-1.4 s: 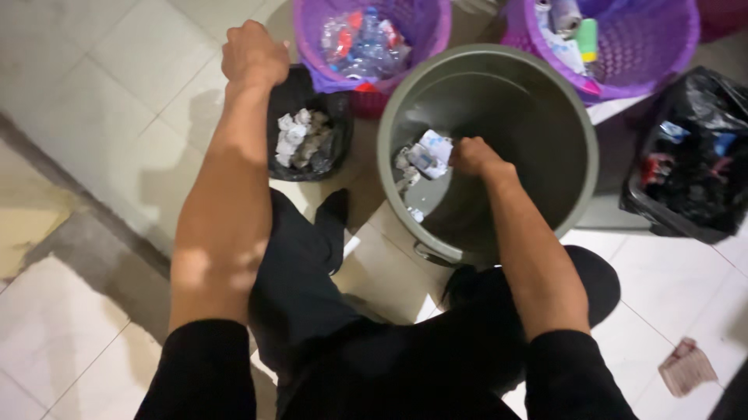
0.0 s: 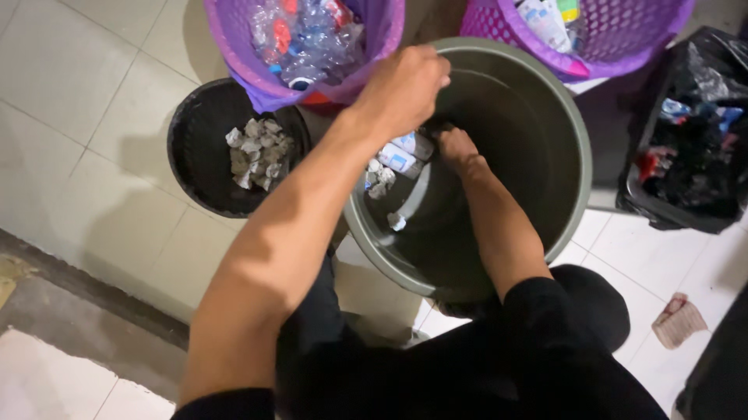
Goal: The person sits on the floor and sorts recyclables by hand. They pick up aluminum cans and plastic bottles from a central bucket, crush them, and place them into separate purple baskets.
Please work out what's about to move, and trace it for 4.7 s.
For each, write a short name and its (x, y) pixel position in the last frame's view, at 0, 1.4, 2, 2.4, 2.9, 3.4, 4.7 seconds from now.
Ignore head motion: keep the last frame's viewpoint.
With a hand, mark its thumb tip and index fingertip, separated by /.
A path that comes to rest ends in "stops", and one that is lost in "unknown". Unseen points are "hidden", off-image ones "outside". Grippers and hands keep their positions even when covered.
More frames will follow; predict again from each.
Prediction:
left hand: (440, 83)/(439, 83) (420, 64)/(420, 59) (438, 74)/(445, 49) (459, 68)/(464, 51) (457, 57)/(459, 44) (455, 58)/(450, 59) (429, 93)/(421, 80)
right hand: (439, 138)/(436, 138) (441, 115)/(439, 117) (470, 62)/(465, 68) (468, 65)/(464, 58) (468, 65)/(466, 66) (464, 70)/(464, 77) (575, 11)/(579, 21)

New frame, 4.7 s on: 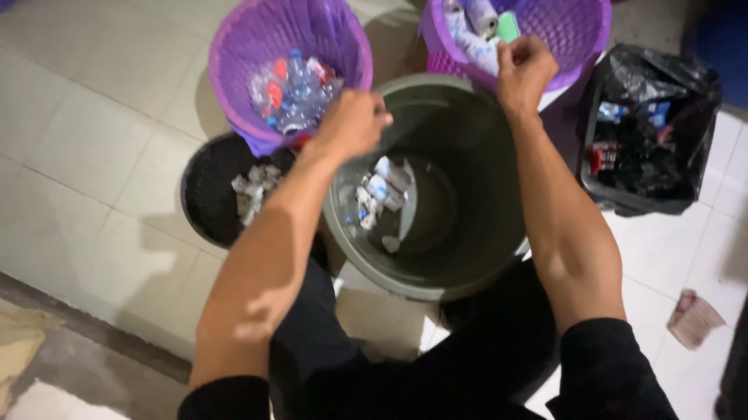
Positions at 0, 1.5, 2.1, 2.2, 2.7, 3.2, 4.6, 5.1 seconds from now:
crumpled printed paper ball: (368, 217) hidden (372, 206) (375, 204) (397, 191) (451, 160) (450, 131) (432, 113)
left hand: (388, 119)/(382, 111) (384, 127)/(377, 118) (385, 130)/(380, 122) (384, 130)/(380, 121) (396, 125)/(392, 114) (418, 126)/(419, 94) (418, 97)/(418, 87) (412, 91)/(410, 91)
right hand: (502, 43)/(508, 50) (379, 218)/(378, 219) (387, 216)/(385, 217) (391, 208)/(390, 206) (416, 145)/(417, 133) (441, 120)/(431, 107) (429, 113)/(432, 81) (431, 105)/(424, 90)

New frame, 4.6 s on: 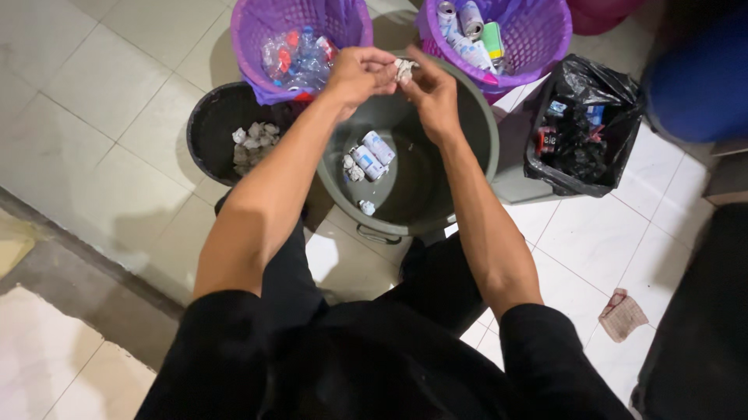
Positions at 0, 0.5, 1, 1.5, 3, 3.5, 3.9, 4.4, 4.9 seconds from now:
crumpled printed paper ball: (404, 70) (397, 74) (407, 77) (400, 74) (402, 80) (408, 72) (402, 76) (392, 77) (382, 77)
left hand: (395, 70)/(396, 64) (392, 69)/(391, 70) (405, 71)/(408, 68) (402, 70)/(405, 72) (403, 73)/(404, 78) (409, 71)/(412, 58) (401, 71)/(405, 67) (402, 69)/(406, 65) (396, 84)/(398, 87)
right hand: (401, 81)/(407, 57) (405, 79)/(401, 67) (410, 83)/(412, 81) (407, 85)/(407, 70) (411, 87)/(412, 71) (415, 71)/(413, 70) (402, 81)/(404, 58) (403, 79)/(407, 61) (400, 95)/(398, 80)

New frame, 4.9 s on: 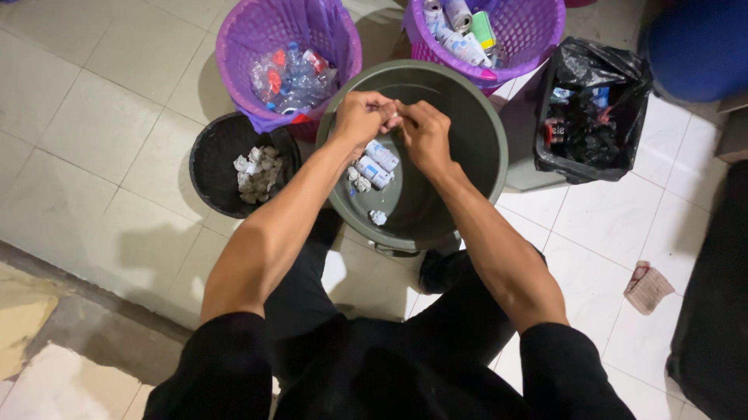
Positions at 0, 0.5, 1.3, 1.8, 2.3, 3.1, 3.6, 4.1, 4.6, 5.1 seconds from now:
crumpled printed paper ball: (380, 102) (371, 102) (218, 131) hidden hidden hidden hidden hidden hidden hidden
crumpled white paper ball: (378, 217) (378, 217) (378, 217) (378, 217) (378, 217) (378, 217) (381, 227) (388, 188) (400, 112) (415, 96)
left hand: (395, 108)/(398, 109) (366, 103)/(367, 97) (231, 130)/(216, 124) unknown
right hand: (402, 119)/(398, 106) (390, 142)/(393, 107) (400, 173)/(403, 159) (399, 178)/(397, 163) (409, 186)/(411, 171) (387, 223)/(384, 215) (390, 233)/(385, 224) (398, 172)/(393, 160) (413, 108)/(416, 104) (423, 94)/(422, 99)

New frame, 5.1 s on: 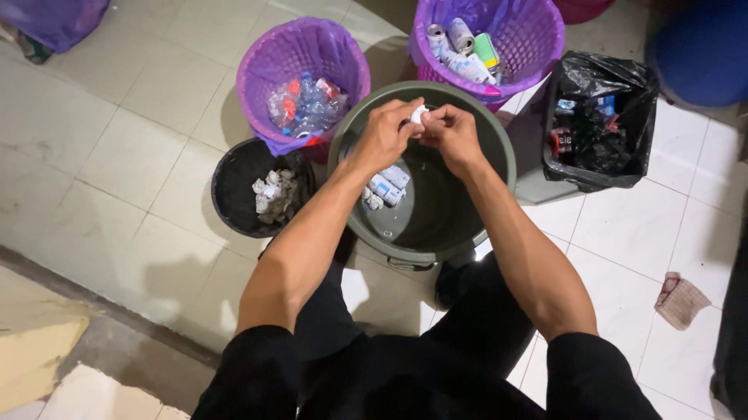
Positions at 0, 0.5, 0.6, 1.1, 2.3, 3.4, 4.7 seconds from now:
crumpled white paper ball: (418, 114) (405, 107) (406, 109) (401, 116) (398, 128) (405, 111) (396, 114)
left hand: (417, 124)/(421, 98) (412, 104)/(410, 98) (413, 106)/(415, 103) (401, 105)/(411, 115) (396, 121)/(396, 117) (392, 104)/(404, 108) (399, 116)/(398, 113)
right hand: (427, 114)/(427, 119) (417, 124)/(420, 99) (416, 124)/(416, 100) (414, 120)/(412, 108) (403, 137)/(398, 108) (412, 119)/(410, 101) (402, 123)/(403, 113)

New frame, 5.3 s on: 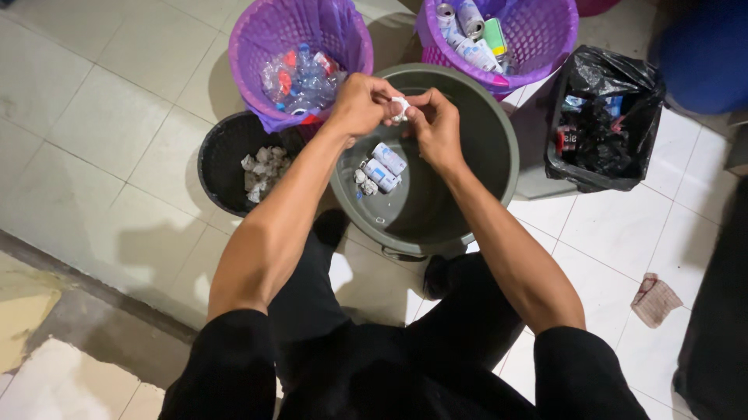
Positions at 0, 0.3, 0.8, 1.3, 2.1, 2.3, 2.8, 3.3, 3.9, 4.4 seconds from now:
crumpled white paper ball: (400, 110) (396, 106) (379, 96) (294, 104) hidden hidden hidden hidden hidden hidden
small crumpled gray paper wad: (369, 187) (369, 187) (369, 187) (369, 187) (369, 187) (369, 187) (369, 187) hidden hidden (397, 172)
left hand: (402, 105)/(404, 100) (398, 105)/(401, 102) (383, 106)/(380, 89) (303, 114)/(291, 96) (232, 124)/(211, 113) (259, 118)/(240, 108) (371, 124)/(369, 109) (386, 138)/(388, 125) (383, 136)/(385, 122) (380, 134)/(382, 119)
right hand: (407, 106)/(408, 106) (403, 105)/(403, 107) (401, 105)/(397, 107) (393, 168)/(393, 157) (401, 164)/(397, 160) (402, 168)/(397, 165) (411, 187)/(413, 186) (373, 195)/(371, 191) (372, 206)/(367, 198) (394, 183)/(389, 178)

